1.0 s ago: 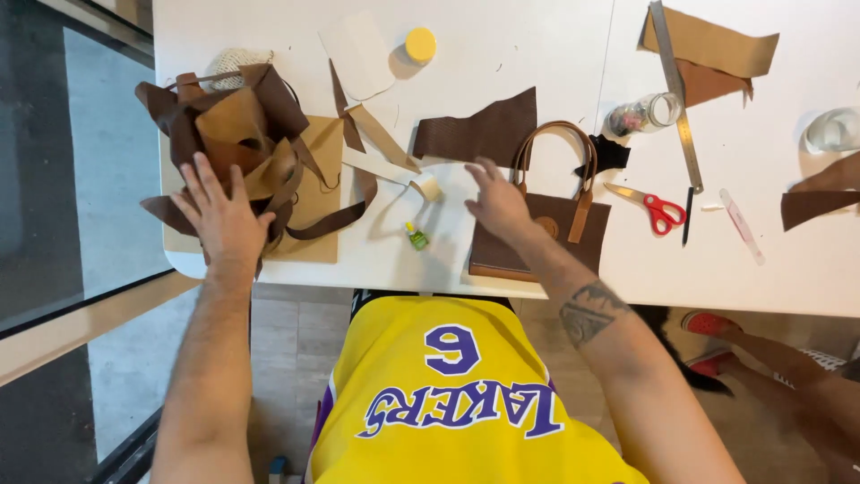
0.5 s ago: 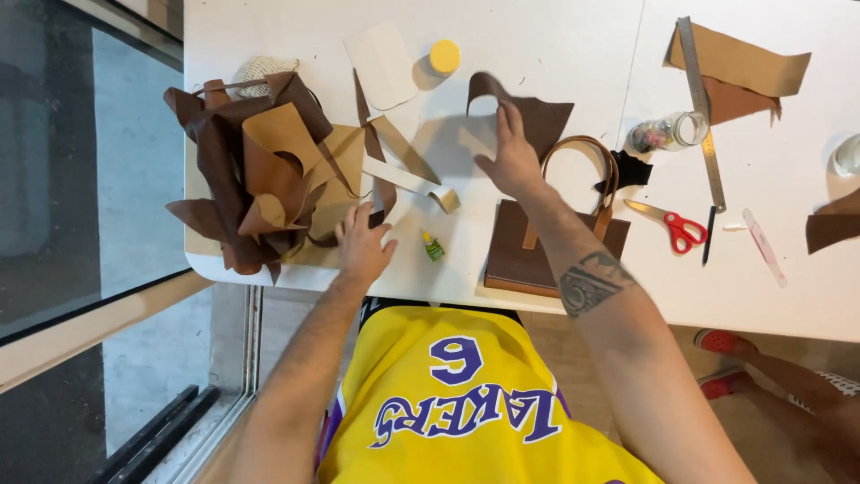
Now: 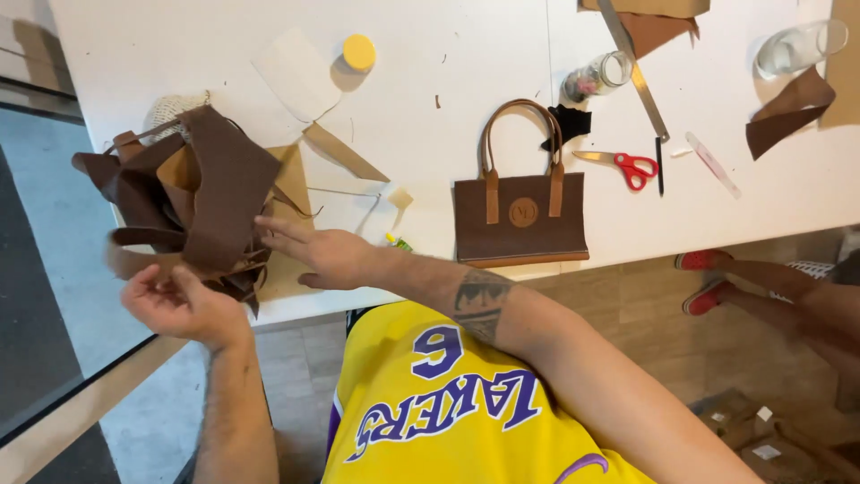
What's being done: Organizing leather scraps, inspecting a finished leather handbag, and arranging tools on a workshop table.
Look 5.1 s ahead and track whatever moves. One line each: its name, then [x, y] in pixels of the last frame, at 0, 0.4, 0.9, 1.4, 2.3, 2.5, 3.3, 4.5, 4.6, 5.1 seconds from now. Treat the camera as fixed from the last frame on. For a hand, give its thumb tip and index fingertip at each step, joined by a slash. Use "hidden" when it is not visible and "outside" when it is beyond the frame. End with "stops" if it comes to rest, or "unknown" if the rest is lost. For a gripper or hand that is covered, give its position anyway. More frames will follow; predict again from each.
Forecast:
narrow dark brown leather strip: [138, 242] [150, 246] [160, 248] stops
folded brown leather scrap: [789, 112] [789, 112] [789, 112] [786, 106] [662, 221] [612, 228] [233, 186] hidden hidden hidden
triangular reddish-brown leather scrap: [654, 32] [654, 32] [654, 32] [654, 32] [653, 26] [700, 36] hidden [189, 185] stops
pink and white pen: [712, 164] [712, 164] [712, 164] [712, 164] [712, 164] [712, 164] [712, 164] [705, 155] [731, 148] [786, 154]
left hand: [180, 274]/[163, 270] [229, 217]/[176, 220] [226, 241]/[168, 263] [437, 271]/[399, 261] [701, 219]/[680, 197] [618, 228]/[613, 207] [271, 232]/[269, 208] [539, 238]/[537, 219] [544, 245]/[540, 227] [539, 278]/[532, 262]
right hand: [310, 277]/[267, 233] [465, 306]/[454, 288] [654, 221]/[654, 203] [810, 90]/[809, 97] [681, 27]/[681, 28] [726, 66]/[719, 53] [523, 278]/[507, 262] [712, 176]/[717, 173] [733, 171]/[738, 170] [689, 31]/[692, 15]

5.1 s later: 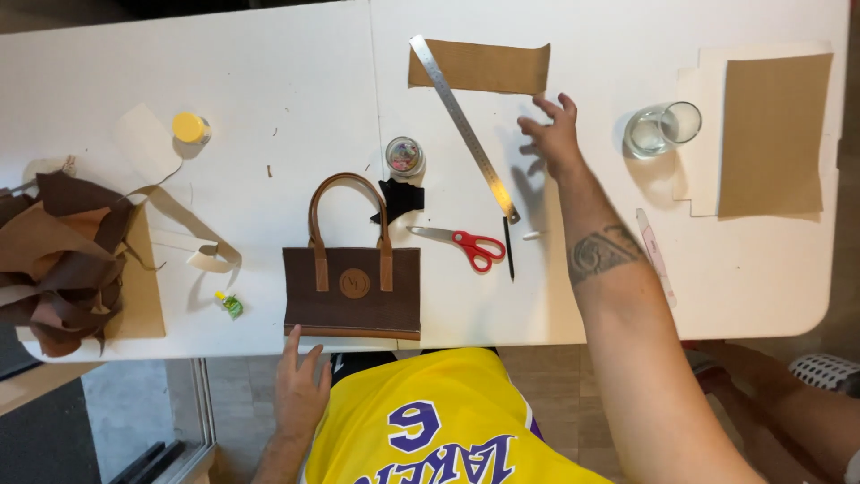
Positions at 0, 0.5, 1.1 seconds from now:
tan rectangular leather strip: [481, 67] [529, 32] [236, 321]
left hand: [328, 365]/[321, 348] [331, 351]/[326, 337] [200, 316]/[190, 273]
right hand: [520, 120]/[537, 102] [495, 105]/[522, 36] [283, 397]/[277, 386]

